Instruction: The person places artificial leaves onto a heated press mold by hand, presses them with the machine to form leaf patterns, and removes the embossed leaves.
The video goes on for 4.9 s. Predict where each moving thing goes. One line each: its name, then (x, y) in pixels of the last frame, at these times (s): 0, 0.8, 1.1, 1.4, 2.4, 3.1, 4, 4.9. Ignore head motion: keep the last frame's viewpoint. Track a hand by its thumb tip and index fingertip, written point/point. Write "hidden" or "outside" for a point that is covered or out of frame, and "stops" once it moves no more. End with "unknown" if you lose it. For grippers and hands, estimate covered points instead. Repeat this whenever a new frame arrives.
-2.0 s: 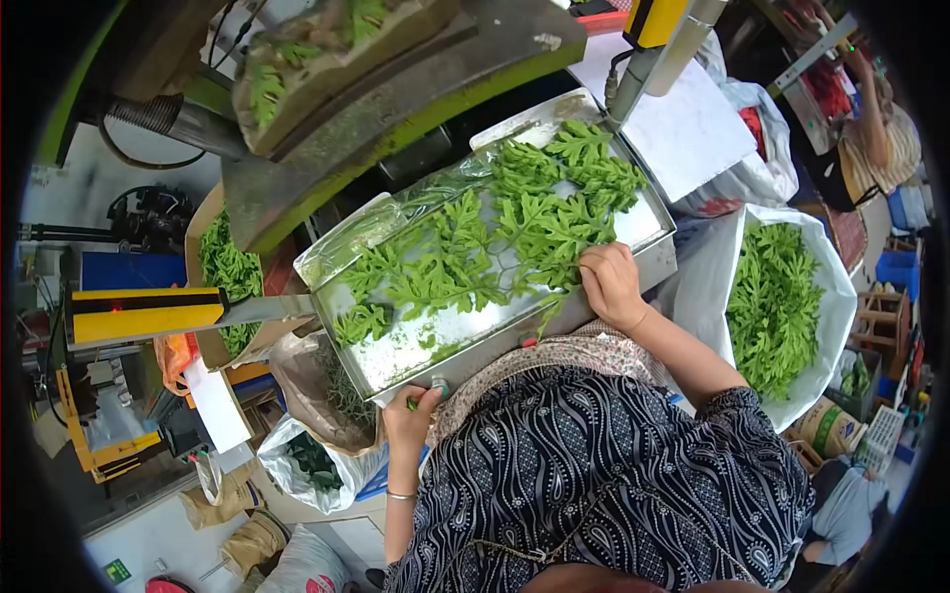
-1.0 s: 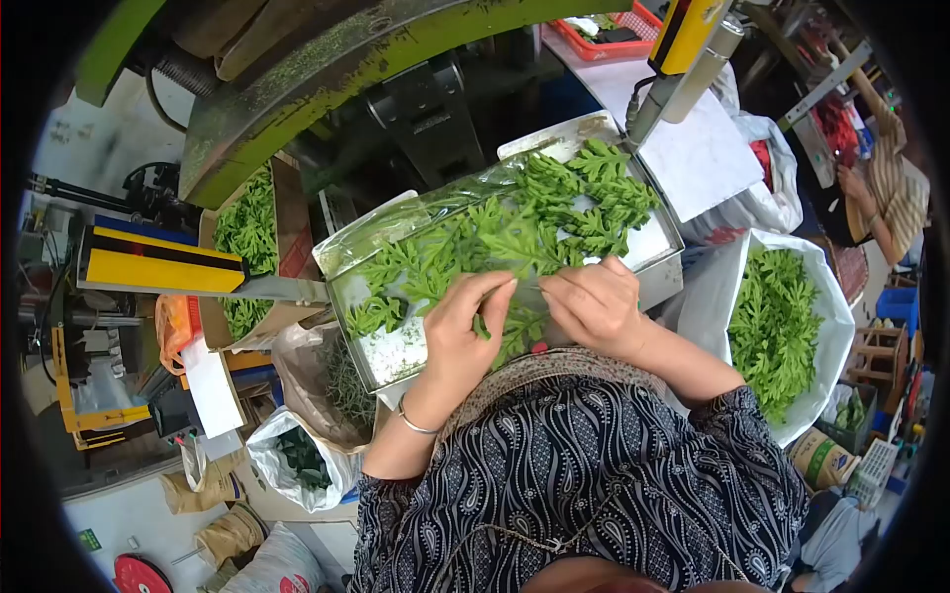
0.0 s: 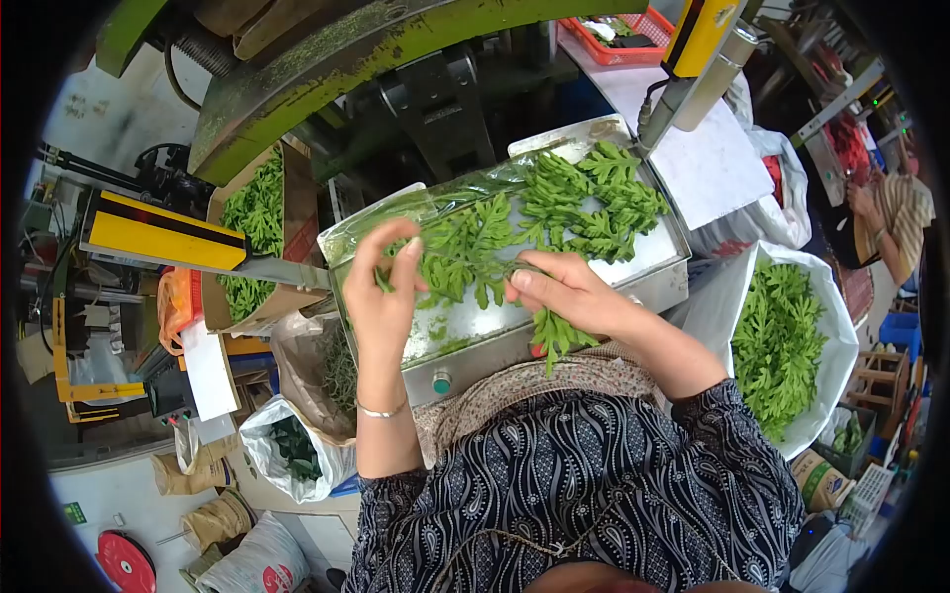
sprig of embossed green leaves: (558, 329) (729, 295) hidden hidden hidden hidden hidden hidden
large green artificial leaf: hidden hidden hidden hidden (356, 179) (352, 81) (348, 89) (348, 89)
large green artificial leaf: hidden hidden hidden hidden hidden (468, 227) (395, 122) (434, 51)
green artificial leaf: hidden hidden hidden hidden hidden hidden (439, 205) (437, 169)
left hand: (416, 248)/(403, 223) (371, 411)/(379, 404) (323, 368)/(322, 357) (447, 248)/(429, 235) (336, 196)/(334, 182) (344, 89)/(331, 78) (409, 203)/(410, 191) (415, 163)/(420, 160)
right hand: (514, 287)/(509, 300) (699, 267)/(684, 266) (822, 305)/(828, 312) (723, 226)/(724, 212) (465, 236)/(468, 240) (465, 215)/(463, 207) (434, 86)/(413, 76) (444, 19)/(440, 13)

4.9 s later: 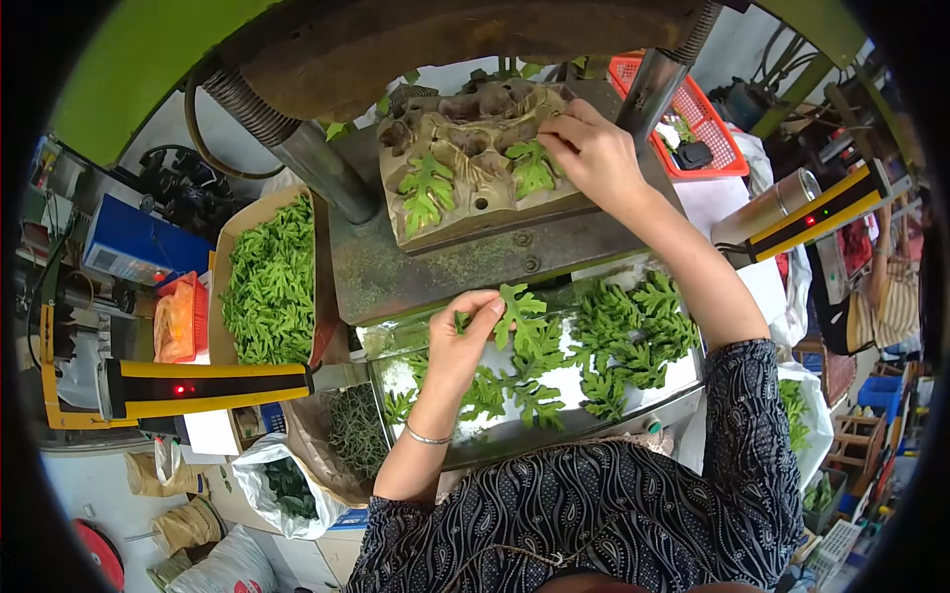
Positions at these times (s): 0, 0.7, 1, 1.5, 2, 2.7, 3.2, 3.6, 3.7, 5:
green artificial leaf: (521, 314) (492, 330) (500, 355) (523, 339) (485, 194) (428, 103) hidden hidden hidden (460, 118)
green artificial leaf: hidden hidden hidden hidden (495, 343) (474, 309) (512, 355) (540, 353) (543, 360) (558, 88)
left hand: (499, 303)/(501, 297) (491, 327)/(484, 309) (489, 358)/(485, 341) (501, 381)/(499, 379) (484, 341)/(474, 331) (461, 305)/(447, 294) (495, 353)/(488, 341) (525, 384)/(521, 375) (528, 379)/(525, 370) (530, 319)/(525, 292)
right hand: (556, 135)/(551, 123) (499, 319)/(497, 317) (514, 342)/(502, 344) (552, 301)/(542, 308) (514, 192)/(497, 186) (466, 112)/(451, 102) (510, 326)/(512, 336) (558, 315)/(553, 315) (551, 333)/(546, 330) (571, 92)/(568, 88)

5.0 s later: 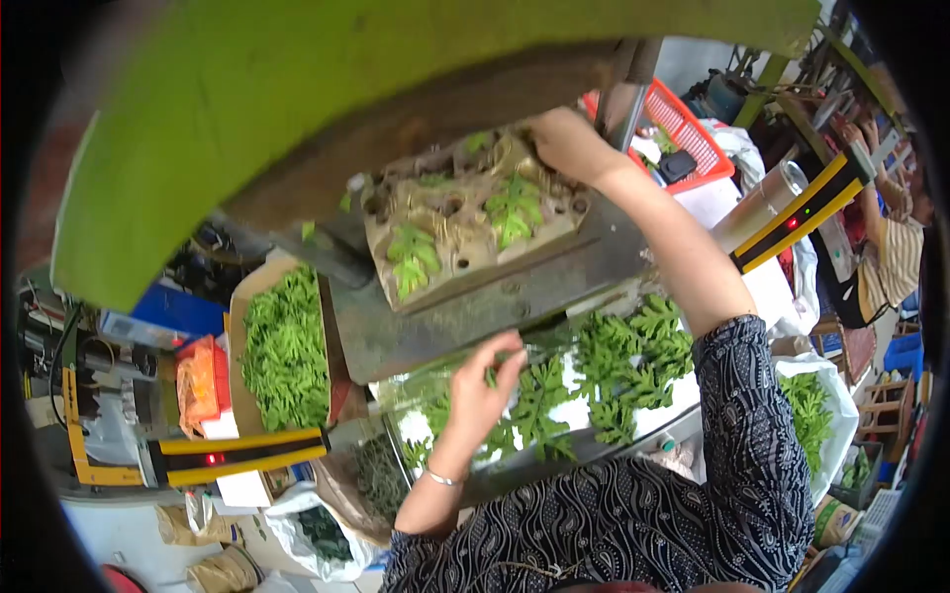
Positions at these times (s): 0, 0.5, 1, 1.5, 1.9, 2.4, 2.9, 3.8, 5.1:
small green artificial leaf: hidden (495, 389) (477, 358) (485, 151) stops
small green artificial leaf: hidden hidden hidden (434, 356) (438, 408) (381, 205) stops
small green artificial leaf: hidden hidden hidden hidden hidden (415, 357) (457, 375) (455, 222) (455, 222)
small green artificial leaf: hidden hidden hidden hidden hidden hidden hidden (428, 364) (555, 178)
left hand: (524, 364)/(517, 339) (501, 393)/(483, 360) (464, 390)/(474, 392) (434, 353)/(444, 355) (440, 409)/(448, 400) (387, 372)/(392, 357) (430, 396)/(434, 385) (421, 365)/(415, 351) (483, 347)/(496, 343)
right hand: (535, 136)/(532, 131) (501, 396)/(506, 387) (482, 356)/(488, 349) (487, 144)/(500, 146) (452, 400)/(460, 387) (391, 195)/(399, 191) (428, 387)/(421, 383) (455, 288)/(448, 262) (565, 157)/(559, 153)

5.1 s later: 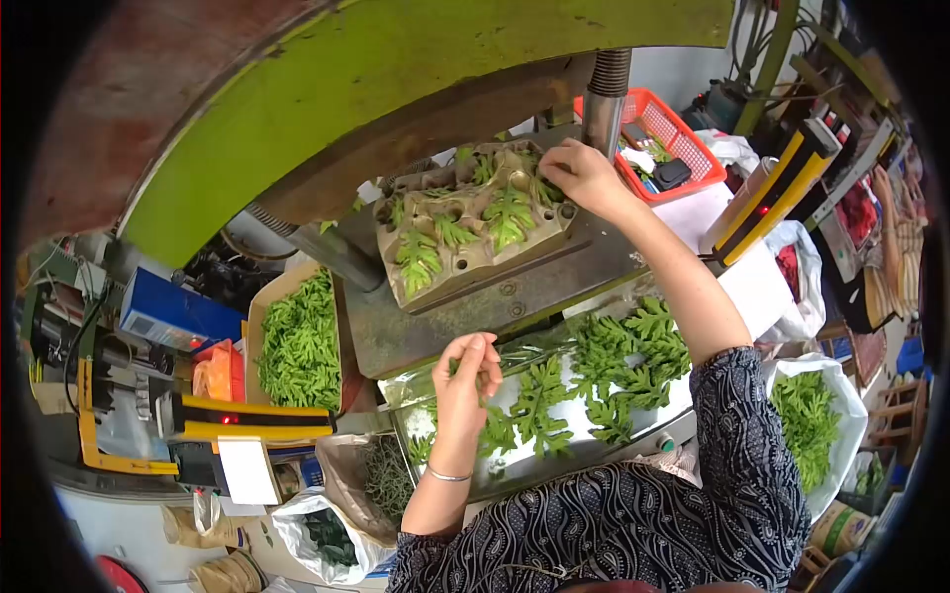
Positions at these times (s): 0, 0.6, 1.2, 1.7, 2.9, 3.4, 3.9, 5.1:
sprig of embossed green leaves: hidden hidden (451, 199) (477, 203) (583, 406) (592, 437) (572, 452) (629, 525)
left hand: (478, 337)/(491, 335) (462, 150)/(470, 148) (443, 255)/(455, 251) (469, 280)/(479, 278) (494, 513)/(487, 516) (560, 481)/(544, 445) (560, 481)/(570, 469) (559, 537)/(563, 525)
right hand: (553, 168)/(548, 164) (575, 197)/(566, 185) (454, 127)/(437, 132) (473, 138)/(472, 138) (636, 425)/(636, 422) (620, 440)/(622, 437) (594, 477)/(589, 451) (585, 531)/(594, 534)

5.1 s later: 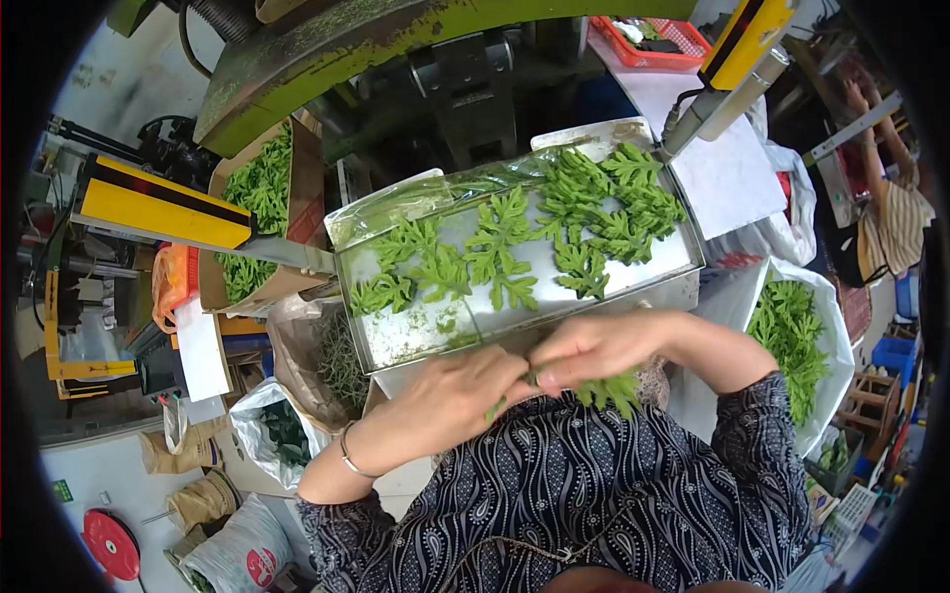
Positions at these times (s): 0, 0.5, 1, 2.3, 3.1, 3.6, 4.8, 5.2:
large green artificial leaf: hidden hidden hidden outside (460, 27) (458, 17) stops
large green artificial leaf: hidden hidden hidden (451, 187) (432, 165) (444, 170) (360, 64) (359, 73)
left hand: (512, 393)/(517, 372) (332, 369)/(334, 364) (445, 283)/(428, 272) (421, 159)/(420, 154) (404, 142)/(405, 140) (405, 139)/(409, 139) (361, 172)/(363, 166) (368, 168)/(370, 163)
right hand: (547, 385)/(559, 394) (785, 228)/(779, 232) (812, 287)/(818, 278) outside (483, 2)/outside (437, 95)/(431, 86) (376, 38)/(364, 32) (374, 45)/(355, 41)

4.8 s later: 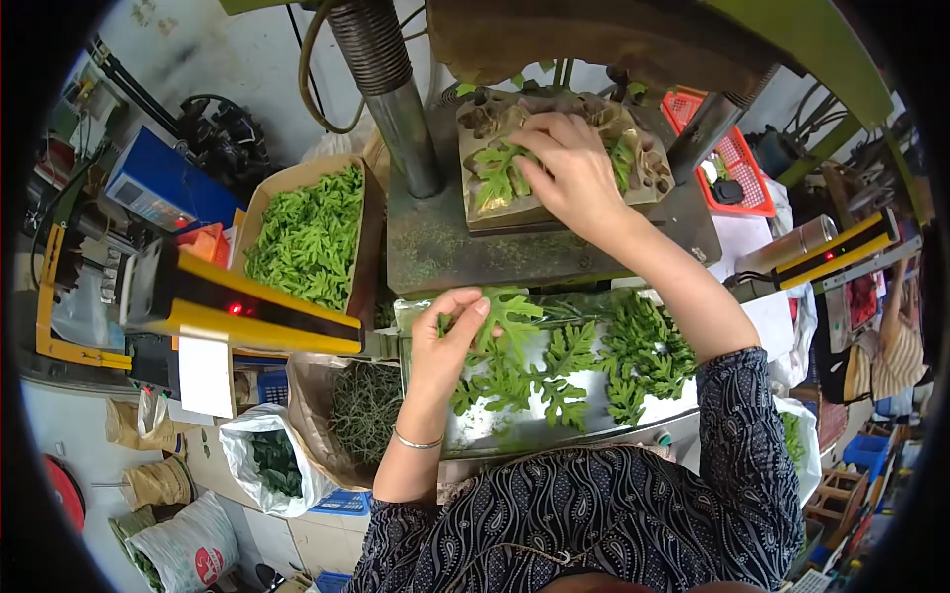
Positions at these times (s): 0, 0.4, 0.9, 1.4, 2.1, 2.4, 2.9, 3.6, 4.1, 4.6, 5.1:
green artificial leaf: (509, 319) (503, 298) (499, 297) (494, 306) (559, 285) (591, 318) (588, 258) (528, 105) (572, 128) hidden hidden
green artificial leaf: hidden hidden hidden hidden hidden (536, 356) (560, 331) (517, 290) (565, 317) (606, 332) (561, 111)
left hand: (485, 306)/(486, 297) (486, 297)/(486, 289) (485, 296)/(485, 288) (474, 301)/(469, 286) (517, 317)/(509, 300) (535, 355)/(530, 347) (548, 329)/(541, 323) (499, 277)/(494, 272) (552, 324)/(550, 320) (594, 322)/(597, 307) (553, 97)/(543, 95)
right hand: (530, 157)/(519, 144) (524, 163)/(505, 149) (511, 171)/(500, 155) (510, 274)/(509, 267) (566, 259)/(553, 270) (601, 276)/(592, 289) (604, 241)/(594, 231) (551, 117)/(538, 112) (580, 312)/(575, 301) (613, 340)/(608, 316) (614, 336)/(607, 332)

